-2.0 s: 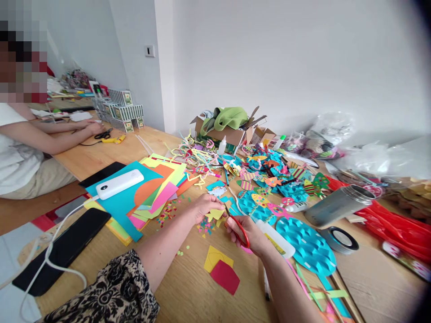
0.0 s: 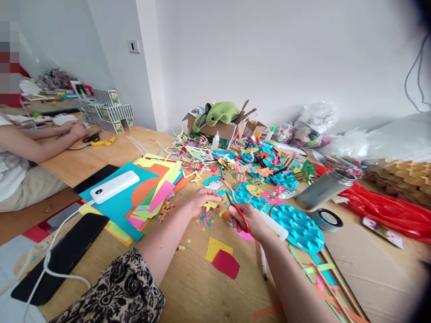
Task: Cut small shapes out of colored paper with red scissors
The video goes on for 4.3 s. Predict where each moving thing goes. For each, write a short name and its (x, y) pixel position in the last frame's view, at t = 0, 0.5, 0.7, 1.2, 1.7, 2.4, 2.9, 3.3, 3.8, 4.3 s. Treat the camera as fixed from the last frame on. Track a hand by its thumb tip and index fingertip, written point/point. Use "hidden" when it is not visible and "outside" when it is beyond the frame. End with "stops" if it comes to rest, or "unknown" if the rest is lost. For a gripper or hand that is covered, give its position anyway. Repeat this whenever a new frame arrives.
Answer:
red-handled scissors: (237, 211) (238, 205) (241, 206) (249, 215) (261, 231) hidden hidden (254, 215) (265, 214) (276, 208)
small light yellow paper piece: (211, 205) (217, 213) (219, 213) (222, 214) (228, 219) (215, 204) (226, 210) (234, 209) (240, 223) (240, 223)
left hand: (223, 201)/(219, 199) (230, 209)/(225, 206) (231, 208)/(226, 207) (232, 207)/(228, 205) (236, 212)/(233, 208) (226, 199)/(222, 196) (231, 206)/(225, 200) (234, 207)/(226, 200) (227, 250)/(232, 248) (223, 260)/(230, 262)
right hand: (224, 208)/(232, 221) (221, 202)/(231, 212) (223, 203)/(233, 212) (233, 215)/(240, 222) (241, 233)/(252, 241) unknown

